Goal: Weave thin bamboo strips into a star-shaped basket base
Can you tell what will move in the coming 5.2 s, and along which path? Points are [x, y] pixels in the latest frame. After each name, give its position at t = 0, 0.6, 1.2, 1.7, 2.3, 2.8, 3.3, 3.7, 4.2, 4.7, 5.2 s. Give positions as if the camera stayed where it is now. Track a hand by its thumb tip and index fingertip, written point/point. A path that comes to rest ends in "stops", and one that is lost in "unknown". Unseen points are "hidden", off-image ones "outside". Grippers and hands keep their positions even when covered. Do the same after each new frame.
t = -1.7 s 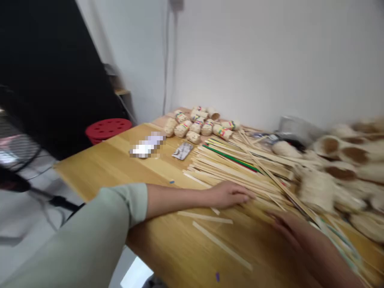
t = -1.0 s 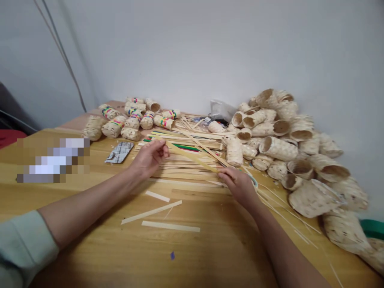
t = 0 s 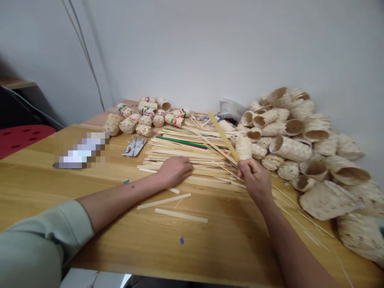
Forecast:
wide yellow bamboo strip: [224, 138] [252, 129] [280, 138] [278, 137] [256, 137] [260, 135] [226, 145] [271, 136] [245, 136] [256, 129] [248, 134]
pair of pale bamboo strips: hidden [203, 153] [207, 175] [196, 183] [195, 191] [201, 188] [200, 195] [228, 184] [213, 203] stops
thin pale bamboo strip: hidden hidden hidden hidden hidden [195, 193] [196, 186] [196, 166] [202, 172] [203, 180] [200, 192]
left hand: [193, 172]/[190, 173] [193, 158]/[189, 162] [208, 182]/[199, 178] [206, 177]/[197, 188] [210, 184]/[202, 190] [206, 188]/[201, 191] [208, 189]/[201, 189] [200, 167]/[199, 173] [204, 175]/[201, 180] [208, 176]/[206, 186] [212, 188]/[207, 186]
right hand: [240, 161]/[239, 172] [252, 156]/[248, 159] [241, 159]/[239, 168] [239, 161]/[235, 160] [221, 169]/[221, 164] [227, 167]/[225, 162] [212, 175]/[216, 163] [241, 161]/[245, 155] [225, 166]/[223, 168] [224, 169]/[224, 175] [219, 173]/[221, 179]

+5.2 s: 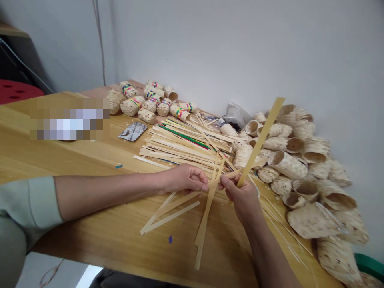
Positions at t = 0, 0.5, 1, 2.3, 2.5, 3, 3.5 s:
wide yellow bamboo strip: [260, 142] [266, 141] [262, 142] [292, 142] [291, 144] [264, 140] [178, 183]
thin pale bamboo strip: [198, 192] [198, 192] [196, 195] [194, 166] [189, 182] [191, 188] hidden
narrow pale bamboo strip: hidden hidden hidden [249, 193] [249, 190] [237, 191] [207, 188]
flat bamboo offcut: [172, 217] [172, 217] [172, 217] [172, 217] [172, 217] [173, 200] hidden
left hand: [212, 190]/[206, 186] [211, 183]/[206, 189] [213, 188]/[209, 193] [199, 162]/[202, 165] [196, 177]/[205, 174] [156, 201]/[178, 180] [161, 189]/[174, 178]
right hand: [221, 176]/[221, 182] [224, 176]/[220, 182] [222, 178]/[218, 183] [253, 169]/[249, 171] [252, 169]/[249, 171] [239, 171]/[237, 176] [204, 189]/[202, 186]

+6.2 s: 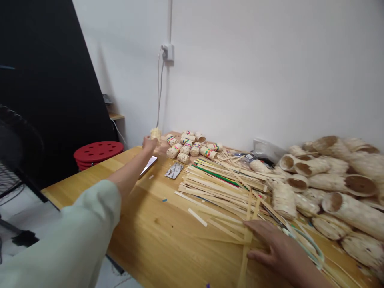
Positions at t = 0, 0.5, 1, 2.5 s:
small plain woven bamboo basket: [155, 138] [252, 189] [268, 214] [256, 220]
left hand: [160, 138]/[156, 138] [250, 199]/[245, 177] [247, 221]/[257, 199] [252, 219]/[252, 198]
right hand: [251, 249]/[244, 224] [269, 216]/[267, 196] [258, 222]/[267, 202] [264, 217]/[256, 220]

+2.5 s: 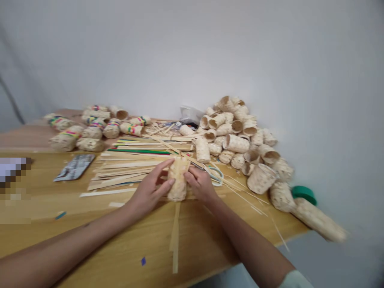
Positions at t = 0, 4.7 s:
small plain woven bamboo basket: [178, 178] outside
left hand: [174, 180]/[175, 161] [150, 184]/[157, 165]

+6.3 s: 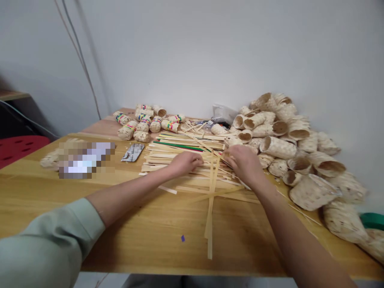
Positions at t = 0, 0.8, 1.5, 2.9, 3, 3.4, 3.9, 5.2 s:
long pale bamboo strip: [201, 164] [187, 155] [190, 154] [189, 146] [184, 148] [184, 129] hidden hidden
left hand: [202, 163]/[202, 167] [190, 159]/[195, 154] [193, 157]/[198, 154] [188, 150]/[189, 153] [185, 149]/[187, 151] [171, 138]/[177, 133] [197, 179]/[194, 167] [190, 174]/[194, 168]
right hand: [225, 157]/[223, 156] [211, 176]/[213, 177] [215, 164]/[217, 154] [231, 161]/[228, 160] [230, 163]/[228, 162] [198, 180]/[196, 163] [205, 162]/[202, 160] [191, 120]/[191, 124]

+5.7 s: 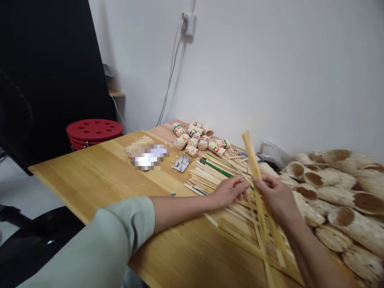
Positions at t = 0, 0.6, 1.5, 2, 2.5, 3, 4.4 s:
small bunch of yellow bamboo strips: [262, 192] [261, 208] [242, 213] stops
left hand: [250, 184]/[247, 190] [248, 191]/[242, 192] [265, 208]/[257, 213] [264, 210]/[263, 211] [260, 200]/[248, 206] [259, 200]/[250, 213] [246, 184]/[243, 201]
right hand: [255, 178]/[257, 185] [261, 188]/[254, 194] [268, 189]/[259, 191] [266, 211]/[266, 219] [256, 213]/[254, 217] [261, 212]/[256, 214] [260, 208]/[253, 208]

